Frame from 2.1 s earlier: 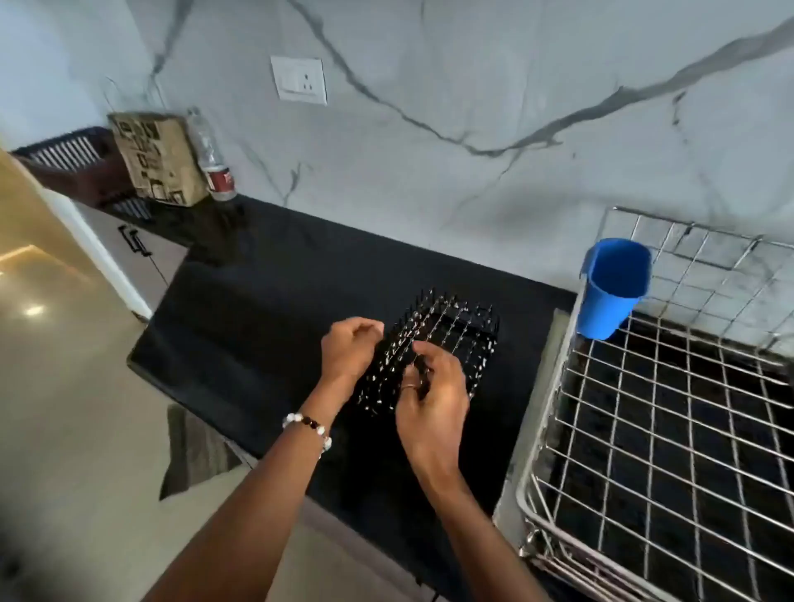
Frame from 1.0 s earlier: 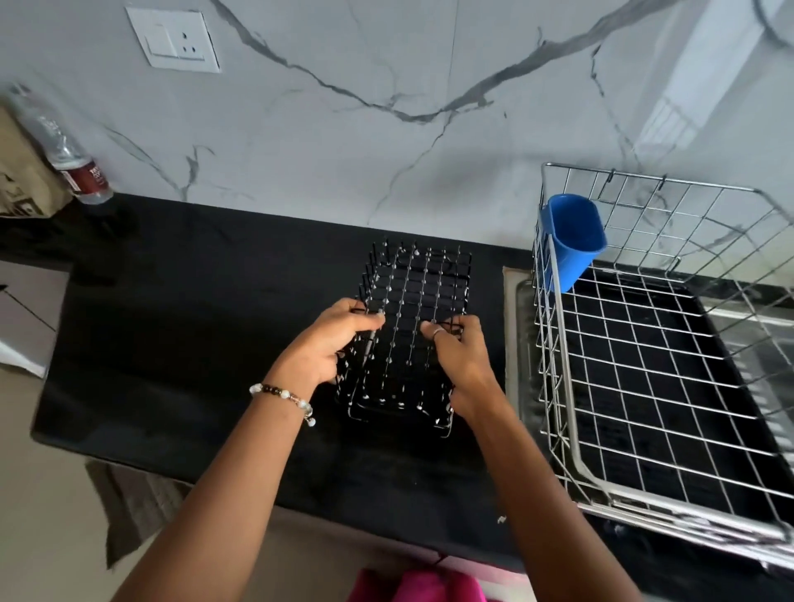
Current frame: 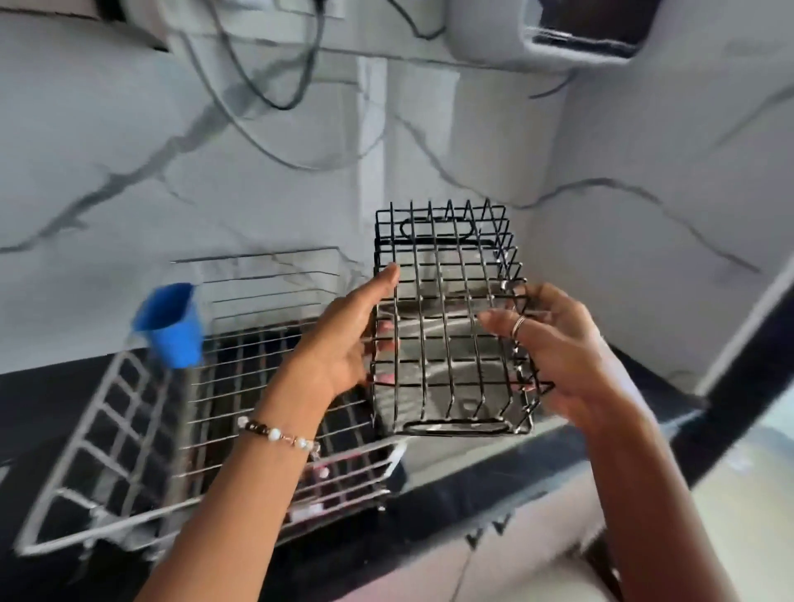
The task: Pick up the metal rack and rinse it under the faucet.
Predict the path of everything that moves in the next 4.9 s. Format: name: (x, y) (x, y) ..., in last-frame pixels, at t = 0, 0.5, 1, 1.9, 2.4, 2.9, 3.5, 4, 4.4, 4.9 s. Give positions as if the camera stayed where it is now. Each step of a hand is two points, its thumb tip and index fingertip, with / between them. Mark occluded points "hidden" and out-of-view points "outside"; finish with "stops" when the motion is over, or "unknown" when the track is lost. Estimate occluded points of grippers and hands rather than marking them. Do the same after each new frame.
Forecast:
black wire basket rack: (452, 318) (570, 345) (522, 336) (471, 339) (470, 337) (467, 341) (481, 337) (474, 340) stops
chrome faucet lever: hidden hidden (479, 272) (455, 277) (445, 282) (452, 287) stops
left hand: (405, 271)/(404, 290) (565, 291)/(518, 320) (512, 324)/(493, 336) (456, 337)/(435, 352) (451, 339)/(443, 349) (455, 346)/(422, 353) (477, 335)/(452, 328) (479, 340)/(443, 313) stops
right hand: (480, 316)/(499, 301) (593, 338)/(594, 328) (538, 330)/(539, 324) (463, 302)/(441, 284) (450, 299)/(434, 288) (458, 280)/(454, 282) (474, 281)/(466, 286) stops

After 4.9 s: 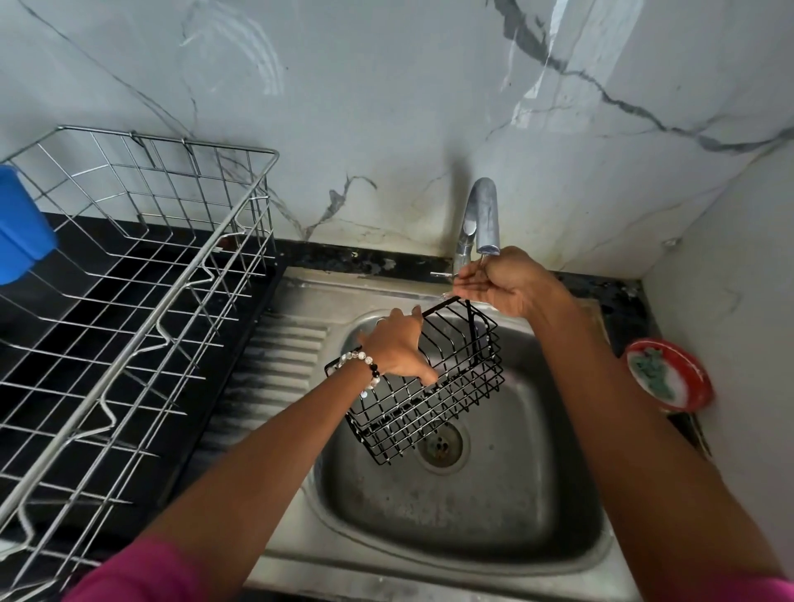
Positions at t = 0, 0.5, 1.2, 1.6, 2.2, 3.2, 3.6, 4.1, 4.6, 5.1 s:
left hand: (433, 388)/(417, 306) (436, 386)/(416, 304) (435, 388)/(405, 346) (422, 392)/(392, 366) (412, 396)/(383, 351) (417, 392)/(388, 360) (413, 387)/(381, 344) (416, 383)/(393, 362) (422, 387)/(400, 338) (413, 377)/(393, 352)
right hand: (475, 283)/(458, 279) (477, 283)/(460, 280) (481, 276)/(461, 273) (478, 283)/(455, 282) (478, 284)/(455, 279) (465, 287)/(451, 287) (471, 288)/(457, 291) (468, 292)/(444, 291) (472, 299)/(448, 297) (469, 290)/(456, 292)

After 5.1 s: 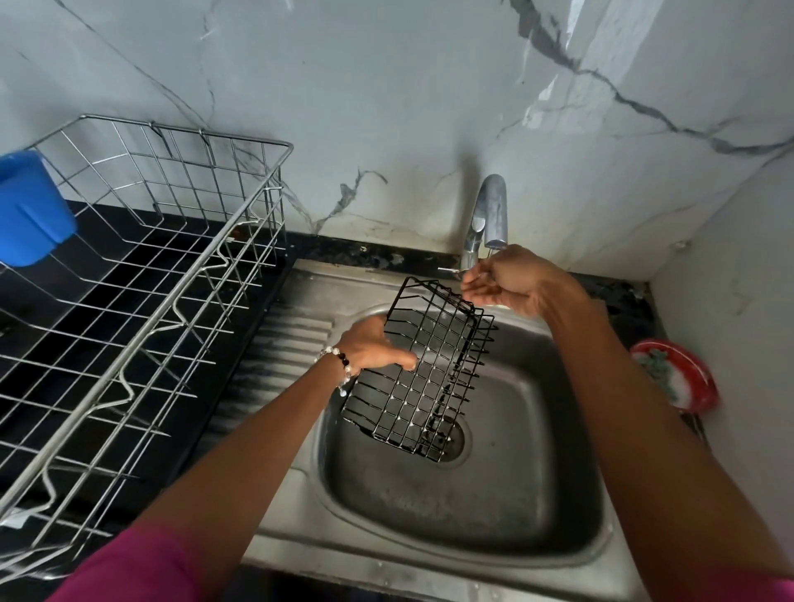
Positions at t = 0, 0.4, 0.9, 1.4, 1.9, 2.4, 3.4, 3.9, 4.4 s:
black wire basket rack: (419, 369) (417, 367) (414, 361) (428, 355) (440, 356) (442, 355) (428, 353) stops
left hand: (418, 369)/(399, 344) (409, 367)/(385, 326) (399, 362)/(374, 315) (413, 363)/(384, 311) (429, 362)/(396, 318) (433, 360)/(408, 322) (408, 360)/(379, 311) (401, 358)/(374, 316) (400, 354)/(373, 322)
right hand: (476, 284)/(462, 286) (484, 290)/(470, 295) (477, 285)/(462, 288) (478, 286)/(461, 290) (484, 287)/(464, 289) (479, 286)/(460, 291) (490, 290)/(477, 294) (483, 287)/(468, 291) (479, 288)/(466, 294)

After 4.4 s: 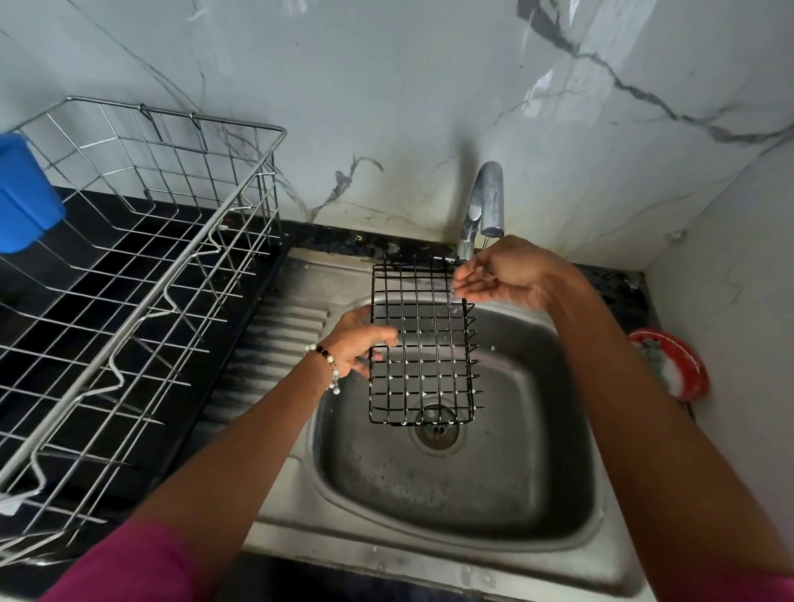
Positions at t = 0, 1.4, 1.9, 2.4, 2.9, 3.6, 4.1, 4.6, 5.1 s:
black wire basket rack: (423, 343) (450, 342) (457, 343) (457, 344) (455, 340) (433, 318) (414, 304) (405, 298) (406, 298)
left hand: (395, 343)/(369, 311) (433, 346)/(407, 291) (443, 344)/(412, 297) (447, 344)/(412, 298) (437, 345)/(414, 287) (418, 326)/(392, 308) (406, 310)/(370, 305) (383, 300)/(356, 298) (379, 290)/(356, 294)
right hand: (475, 276)/(462, 283) (481, 280)/(454, 279) (477, 285)/(448, 281) (469, 287)/(442, 287) (478, 279)/(451, 275) (443, 320)/(471, 262) (474, 252)/(464, 251) (480, 274)/(464, 276) (473, 281)/(461, 285)

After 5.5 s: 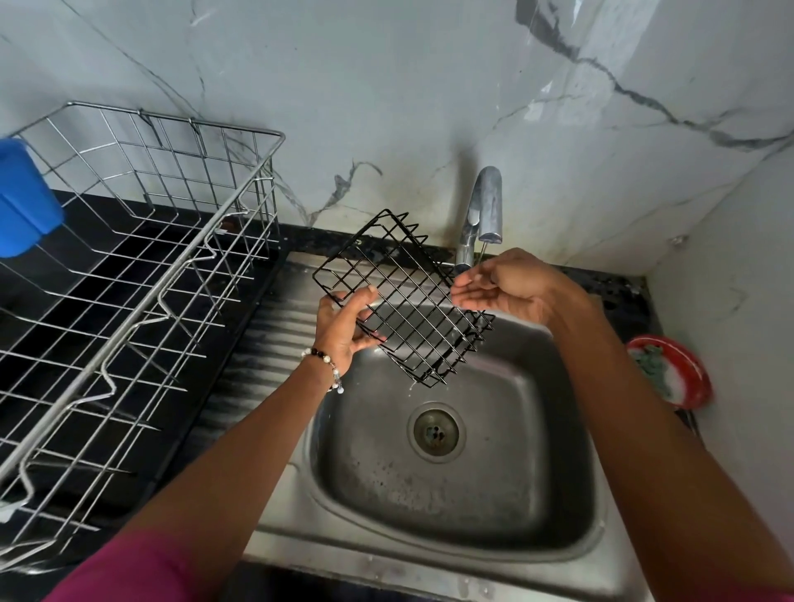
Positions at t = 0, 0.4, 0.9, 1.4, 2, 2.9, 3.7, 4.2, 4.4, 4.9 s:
black wire basket rack: (402, 298) (396, 294) (391, 294) (392, 292) (395, 290) (392, 295) (441, 268) (456, 276) (451, 277) (450, 299)
left hand: (375, 291)/(353, 297) (369, 287)/(354, 300) (363, 287)/(352, 300) (365, 285)/(358, 297) (368, 296)/(370, 300) (356, 299)/(359, 306) (405, 290)/(398, 284) (415, 294)/(418, 295) (412, 294)/(414, 296) (415, 293)/(410, 300)
right hand: (477, 288)/(461, 291) (479, 285)/(463, 286) (483, 290)/(469, 293) (477, 283)/(460, 285) (481, 286)/(460, 289) (479, 287)/(453, 282) (483, 283)/(462, 277) (478, 271)/(455, 267) (475, 274)/(453, 270) (473, 275)/(449, 270)

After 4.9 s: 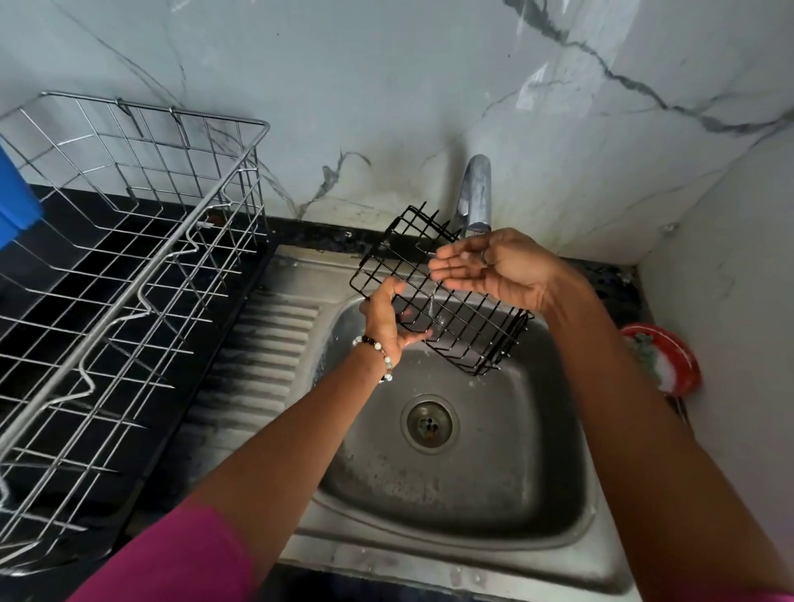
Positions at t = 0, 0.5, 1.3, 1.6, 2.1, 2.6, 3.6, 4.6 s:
black wire basket rack: (442, 290) (408, 257) (385, 258) (378, 261) (381, 254) (398, 275) (430, 328) (487, 333)
left hand: (406, 285)/(401, 292) (383, 270)/(379, 273) (360, 282)/(358, 286) (357, 280)/(351, 285) (348, 284)/(349, 287) (353, 304)/(349, 305) (355, 356)/(358, 333) (414, 305)/(412, 322)
right hand: (464, 265)/(440, 261) (463, 260)/(439, 255) (477, 278)/(456, 277) (468, 277)/(446, 273) (472, 278)/(450, 277) (495, 247)/(487, 286) (502, 363)/(507, 333) (466, 263)/(446, 263)

